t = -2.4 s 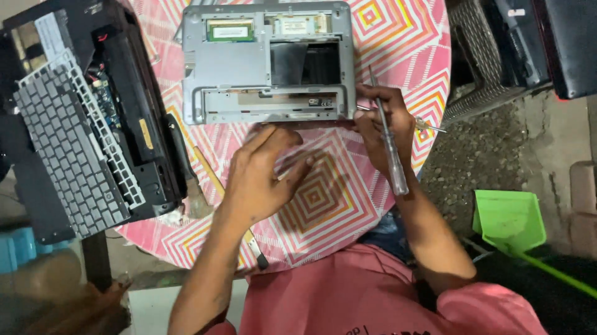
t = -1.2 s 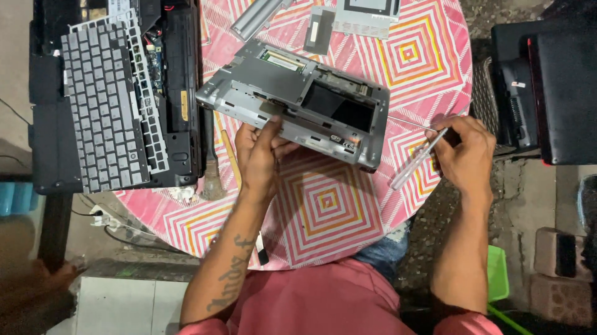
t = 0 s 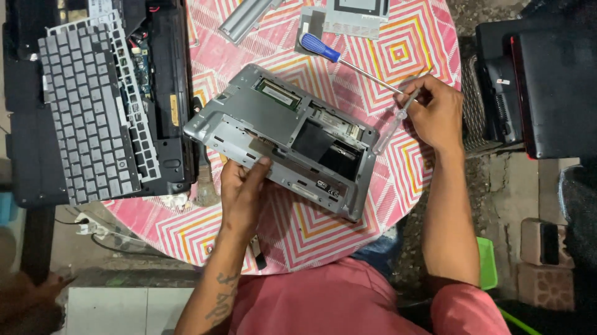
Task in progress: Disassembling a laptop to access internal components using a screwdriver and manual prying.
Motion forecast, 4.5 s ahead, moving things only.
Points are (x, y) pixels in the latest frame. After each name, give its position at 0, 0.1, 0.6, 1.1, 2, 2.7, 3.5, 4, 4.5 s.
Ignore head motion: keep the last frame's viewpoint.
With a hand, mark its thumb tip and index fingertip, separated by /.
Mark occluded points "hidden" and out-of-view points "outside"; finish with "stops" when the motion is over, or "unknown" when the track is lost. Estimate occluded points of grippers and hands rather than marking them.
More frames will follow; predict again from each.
silver and brown Toshiba laptop: (283, 140) (278, 146) (283, 130) (299, 104) (307, 94) (315, 94) (330, 94) stops
clear-handled screwdriver: (399, 117) (393, 115) (423, 152) (383, 200) (463, 236) (479, 263) (422, 281) (485, 212) (526, 231)
long blue-handled screwdriver: (368, 76) (359, 79) (392, 92) stops
left hand: (261, 167)/(261, 153) (263, 164)/(260, 155) (266, 129)/(261, 136) (316, 143)/(281, 121) (371, 199)/(346, 179) (375, 206)/(356, 176) (390, 204)/(379, 164) (388, 215)/(370, 171) (384, 210)/(368, 172)
right hand: (399, 99)/(406, 95) (389, 98)/(395, 93) (398, 125)/(399, 114) (353, 175)/(365, 157) (447, 224)/(401, 205) (431, 236)/(402, 229) (395, 238)/(395, 230) (458, 192)/(414, 209) (467, 198)/(413, 207)

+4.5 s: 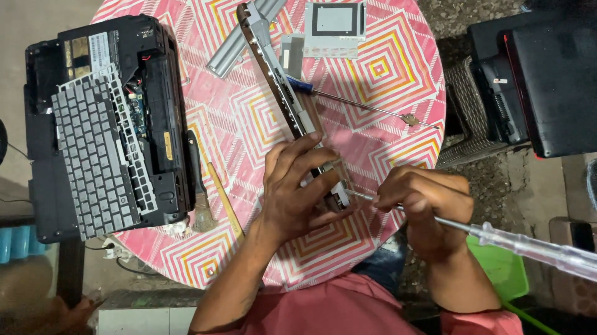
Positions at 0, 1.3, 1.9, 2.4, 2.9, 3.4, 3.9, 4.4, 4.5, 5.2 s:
silver and brown Toshiba laptop: (291, 107) (273, 115) (235, 151) (284, 160) (272, 152) (259, 148) (264, 146) (238, 148) (236, 151) (264, 150)
clear-handled screwdriver: (480, 232) (426, 220) (421, 215) (399, 233) (362, 226) (328, 221) (338, 208) (320, 242) (327, 238) (325, 289)
left hand: (351, 215)/(341, 178) (330, 204)/(309, 192) (251, 231)/(229, 235) (268, 259)/(257, 258) (255, 248)/(220, 234) (240, 246)/(215, 234) (246, 243)/(226, 234) (220, 224)/(197, 214) (214, 218)/(191, 209) (231, 230)/(211, 223)
right hand: (417, 201)/(381, 211) (359, 192)/(362, 183) (360, 195)/(362, 188) (328, 231)/(325, 229) (293, 229)/(287, 227) (262, 235)/(255, 229) (274, 229)/(272, 221) (285, 216)/(286, 207) (298, 211)/(297, 197) (323, 283)/(321, 258)

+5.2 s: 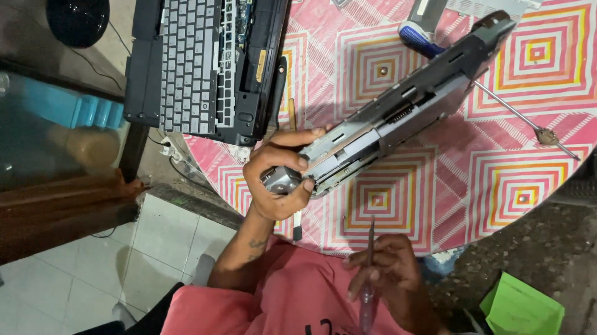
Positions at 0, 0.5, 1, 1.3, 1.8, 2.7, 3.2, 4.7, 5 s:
silver and brown Toshiba laptop: (392, 114) (419, 128) (420, 132) (415, 135) (415, 141) (437, 141) (426, 148) (443, 147) (443, 150)
clear-handled screwdriver: (369, 277) (456, 190) (542, 170) (526, 198) (537, 208) (566, 166) (406, 210) (452, 179) (471, 168)
left hand: (314, 181)/(302, 166) (325, 216)/(327, 188) (336, 231)/(331, 198) (345, 233)/(328, 201) (347, 237)/(326, 207) (365, 228)/(354, 216) (348, 198)/(321, 187) (350, 197)/(320, 191) (348, 200)/(324, 193)
right hand: (372, 271)/(376, 246) (410, 209)/(394, 182) (414, 200)/(396, 179) (378, 202)/(381, 198) (401, 208)/(388, 190) (432, 224)/(411, 194) (442, 195)/(444, 200) (379, 200)/(401, 198) (385, 187)/(403, 195)

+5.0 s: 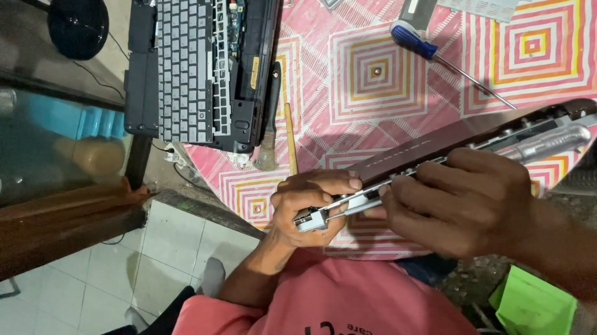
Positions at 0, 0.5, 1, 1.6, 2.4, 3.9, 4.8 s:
silver and brown Toshiba laptop: (438, 151) (446, 158) (439, 156) (414, 170) (407, 171) (385, 149) (385, 151)
clear-handled screwdriver: (466, 169) (470, 191) (508, 212) (460, 257) outside outside outside
left hand: (346, 203)/(321, 198) (348, 205)/(322, 200) (345, 202)/(316, 199) (344, 213)/(323, 206) (349, 216)/(330, 210) (325, 179)/(300, 173) (325, 182)/(304, 178)
right hand: (382, 191)/(399, 198) (387, 219)/(398, 210) (371, 207)/(397, 229) (468, 238)/(482, 227) outside outside outside

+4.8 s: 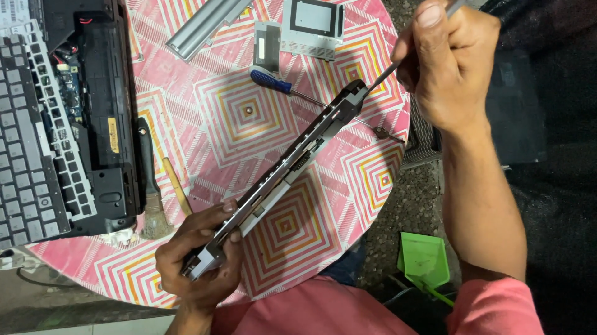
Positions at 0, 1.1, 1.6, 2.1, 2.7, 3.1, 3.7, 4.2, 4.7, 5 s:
silver and brown Toshiba laptop: (278, 177) (292, 187) (302, 199) (306, 196) (304, 195) (305, 198) (306, 197) (307, 197) (303, 190) (292, 180)
clear-handled screwdriver: (443, 17) (492, 27) (520, 122) (513, 149) (513, 162) (511, 111) (512, 121) (514, 145) (518, 142) (430, 181)
left hand: (231, 230)/(206, 236) (251, 237)/(219, 245) (280, 268)/(256, 277) (288, 275)/(271, 282) (277, 273)/(264, 285) (289, 277)/(273, 291) (292, 275)/(279, 287) (294, 274)/(280, 287) (261, 248)/(243, 248) (232, 201)/(205, 186)
right hand: (431, 12)/(405, 58) (478, 22)/(434, 72) (512, 122)/(464, 124) (495, 149)/(470, 147) (510, 165)/(468, 148) (501, 114)/(464, 134) (481, 114)/(452, 142) (491, 139)/(460, 145) (518, 125)/(496, 113) (426, 160)/(409, 160)

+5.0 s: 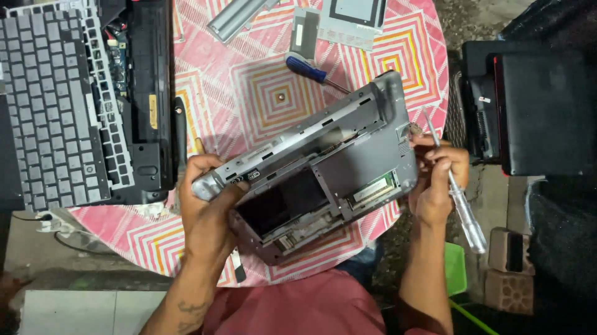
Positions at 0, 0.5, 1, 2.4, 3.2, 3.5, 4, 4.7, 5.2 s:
silver and brown Toshiba laptop: (312, 167) (336, 184) (335, 184) (326, 186) (325, 184) (321, 182) (322, 179) (332, 175) (337, 178)
clear-handled screwdriver: (453, 182) (451, 230) (420, 228) (410, 230) (405, 230) (405, 229) (403, 227) (413, 222) (405, 234)
left hand: (252, 182)/(227, 165) (268, 163)/(244, 145) (269, 160)/(264, 147) (306, 248)/(299, 216) (305, 245)/(296, 218) (305, 246)/(299, 216) (325, 244)/(308, 207) (315, 249)/(298, 200) (306, 228)/(292, 185)
right hand: (452, 160)/(433, 159) (458, 201)/(438, 198) (425, 206)/(410, 203) (399, 227)/(408, 204) (395, 211)/(409, 203) (395, 214)/(405, 203) (391, 216)/(404, 203) (401, 215)/(417, 195) (386, 215)/(407, 201)

